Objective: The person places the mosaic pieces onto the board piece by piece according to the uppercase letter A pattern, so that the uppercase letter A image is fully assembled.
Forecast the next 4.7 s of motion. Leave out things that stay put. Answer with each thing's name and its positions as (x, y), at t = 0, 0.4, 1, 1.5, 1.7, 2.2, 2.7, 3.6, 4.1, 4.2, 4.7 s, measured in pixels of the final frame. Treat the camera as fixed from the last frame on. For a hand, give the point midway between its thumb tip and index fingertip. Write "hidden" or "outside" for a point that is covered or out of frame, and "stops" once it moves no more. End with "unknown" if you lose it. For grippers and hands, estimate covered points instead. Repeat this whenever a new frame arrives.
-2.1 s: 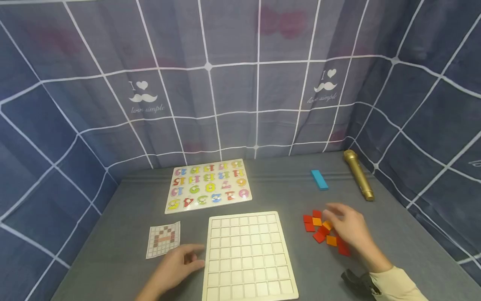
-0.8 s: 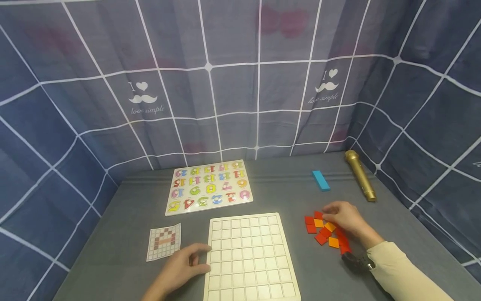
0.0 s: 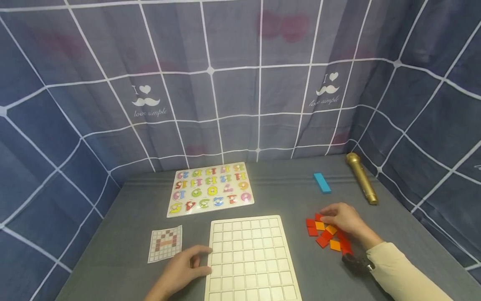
red square mosaic tile: (319, 217) (320, 214) (321, 215) (320, 212) (309, 213) (279, 220) (264, 224) (250, 222) stops
right hand: (322, 219) (322, 218) (324, 220) (322, 218) (312, 217) (280, 224) (263, 230) (250, 224) stops

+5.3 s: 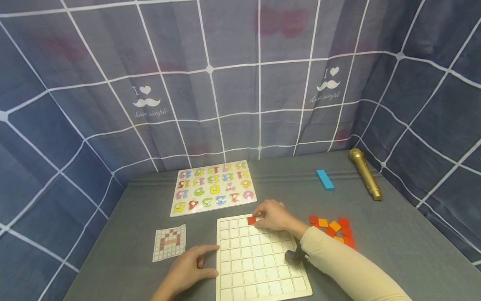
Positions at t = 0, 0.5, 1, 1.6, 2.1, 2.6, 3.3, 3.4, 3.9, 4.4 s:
right hand: (252, 224) (261, 210) (317, 213) (331, 224) (330, 224) (317, 223) stops

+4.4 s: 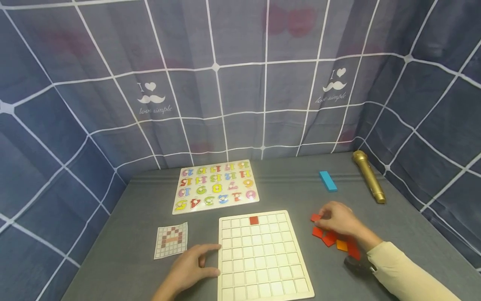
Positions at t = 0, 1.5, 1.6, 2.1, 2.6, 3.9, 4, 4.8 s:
red square mosaic tile: (316, 217) (253, 228) (252, 229) (247, 229) stops
right hand: (318, 223) (254, 234) (252, 235) (247, 234) (246, 234) (245, 235) (245, 235) (293, 220)

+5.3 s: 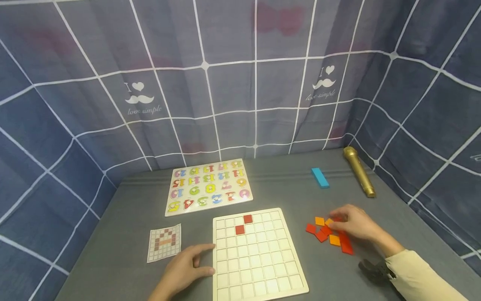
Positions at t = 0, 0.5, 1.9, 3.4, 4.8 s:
red square mosaic tile: (339, 219) (339, 218) (277, 219) (261, 224) (259, 226)
right hand: (330, 223) (341, 221) (279, 224) (262, 228) (261, 229)

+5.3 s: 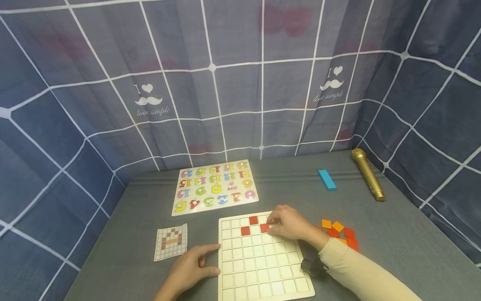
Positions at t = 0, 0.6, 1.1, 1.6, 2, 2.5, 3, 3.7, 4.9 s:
red square mosaic tile: (349, 233) (349, 233) (349, 233) (349, 233) (349, 233) (349, 231) (351, 230) (351, 229) (328, 225)
right hand: (266, 231) (268, 231) (277, 228) (334, 217) (349, 232) (350, 233) (353, 235) (354, 235) (332, 230)

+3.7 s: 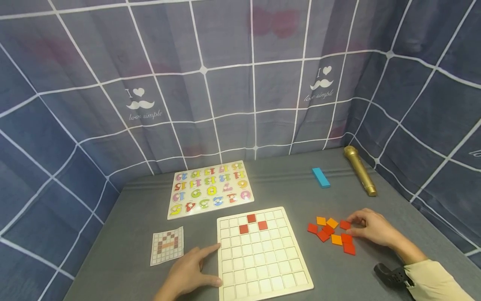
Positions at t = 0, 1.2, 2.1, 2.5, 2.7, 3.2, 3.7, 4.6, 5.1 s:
red square mosaic tile: (345, 225) (322, 221) (280, 226) (259, 236) (251, 239) (239, 242) stops
right hand: (347, 231) (326, 226) (283, 230) (263, 240) (254, 243) (241, 245) stops

